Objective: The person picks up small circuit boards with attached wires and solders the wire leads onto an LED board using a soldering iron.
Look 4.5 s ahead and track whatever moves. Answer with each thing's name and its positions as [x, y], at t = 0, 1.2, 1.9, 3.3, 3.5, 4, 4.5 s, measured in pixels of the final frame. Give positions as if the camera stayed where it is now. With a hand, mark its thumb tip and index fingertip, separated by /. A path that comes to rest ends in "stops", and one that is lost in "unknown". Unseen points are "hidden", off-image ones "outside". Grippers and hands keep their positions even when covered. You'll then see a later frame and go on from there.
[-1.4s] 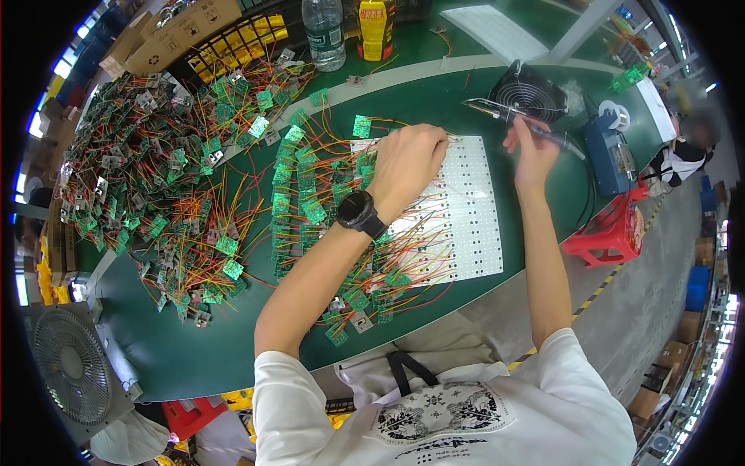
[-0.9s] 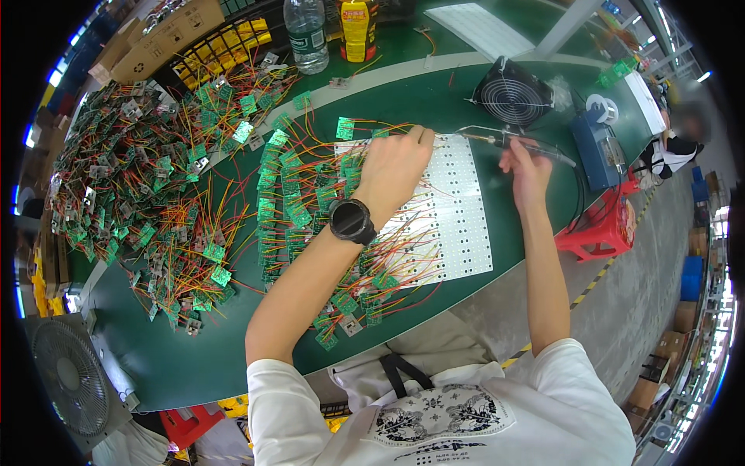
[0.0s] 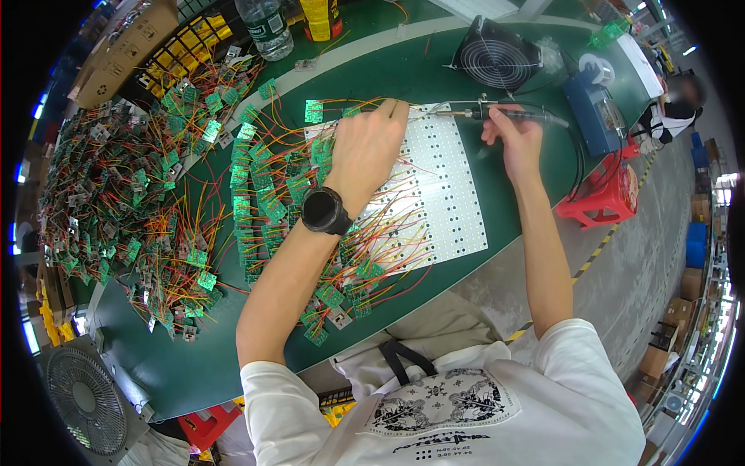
left hand: [402, 121]/[396, 119] [433, 141]/[421, 132] [407, 130]/[405, 126] [405, 128]/[403, 125] [406, 128]/[403, 124] [406, 129]/[405, 125] [410, 111]/[403, 97]
right hand: [493, 112]/[490, 107] [508, 108]/[504, 104] [504, 114]/[500, 110] stops

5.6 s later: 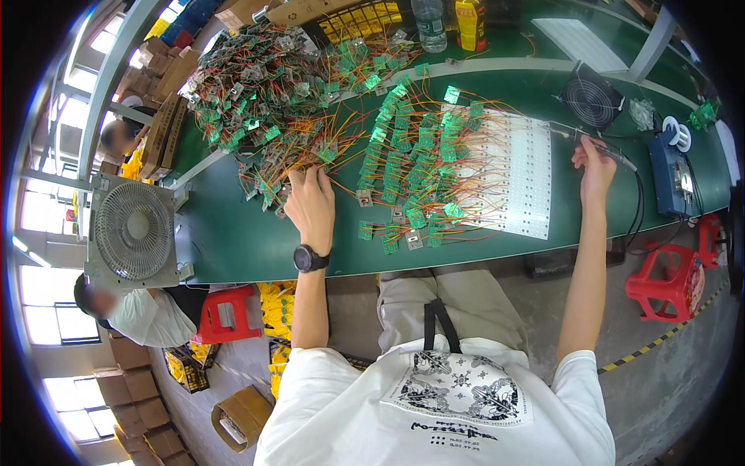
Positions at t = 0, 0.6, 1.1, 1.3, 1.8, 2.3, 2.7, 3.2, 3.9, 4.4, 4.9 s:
small green circuit board with wires: hidden hidden hidden hidden [309, 192] [310, 190] [424, 71] [450, 123] stops
left hand: [325, 172]/[316, 169] [329, 189]/[323, 190] [326, 206]/[324, 203] [317, 211]/[314, 207] [303, 211]/[301, 206] [285, 197]/[281, 193] [402, 107]/[405, 103] [519, 126]/[516, 124] [513, 131]/[511, 131] stops

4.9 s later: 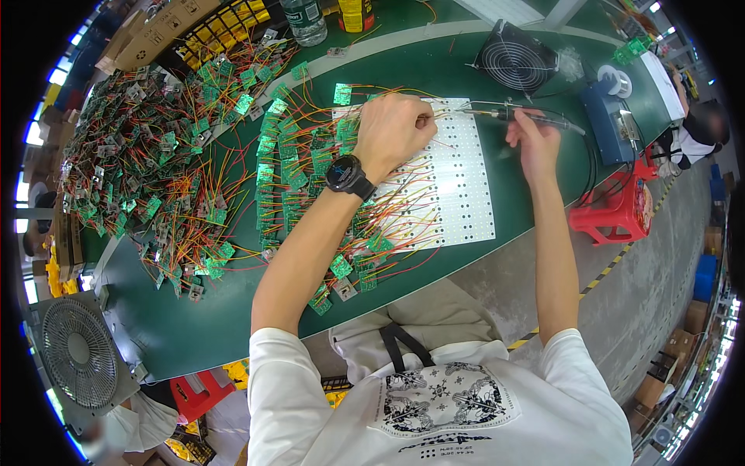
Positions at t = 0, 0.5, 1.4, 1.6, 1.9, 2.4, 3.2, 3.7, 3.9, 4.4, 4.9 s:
small green circuit board with wires: [346, 130] [347, 131] [346, 130] [346, 130] [346, 131] [347, 132] [390, 122] stops
left hand: [427, 121]/[424, 120] [444, 117]/[436, 116] [441, 125]/[435, 121] [437, 121]/[430, 119] [436, 121]/[428, 120] [436, 121]/[428, 120] [442, 113]/[438, 102] [211, 123]/[213, 136] [217, 227]/[208, 236] [233, 268]/[224, 261] [239, 296]/[231, 289]

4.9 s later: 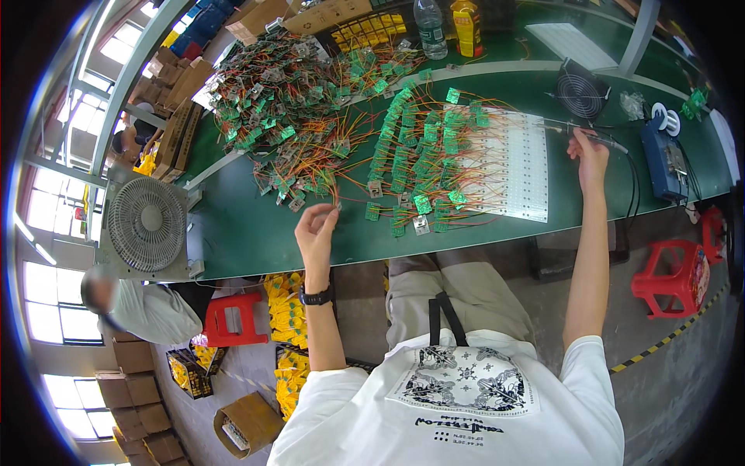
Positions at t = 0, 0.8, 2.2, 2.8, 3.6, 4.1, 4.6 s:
small green circuit board with wires: hidden [338, 234] [476, 110] stops
left hand: [335, 211]/[330, 206] [333, 221]/[332, 221] [512, 134]/[508, 134] stops

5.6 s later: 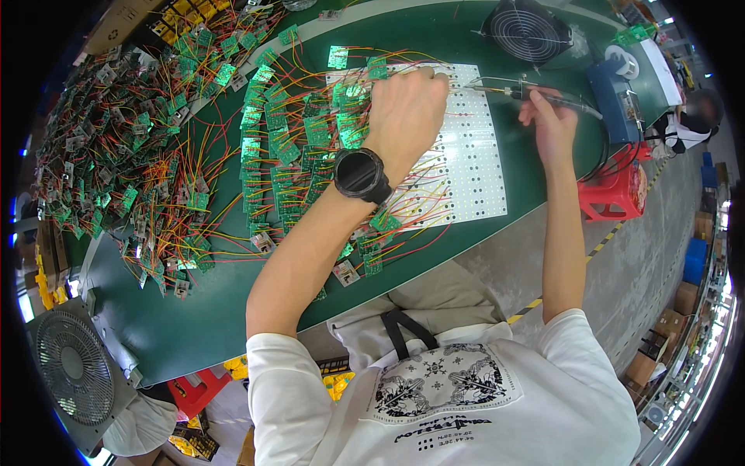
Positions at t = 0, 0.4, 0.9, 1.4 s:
left hand: [438, 91]/[431, 92] [454, 92]/[454, 87] [459, 90]/[452, 93] [451, 98]/[441, 95]

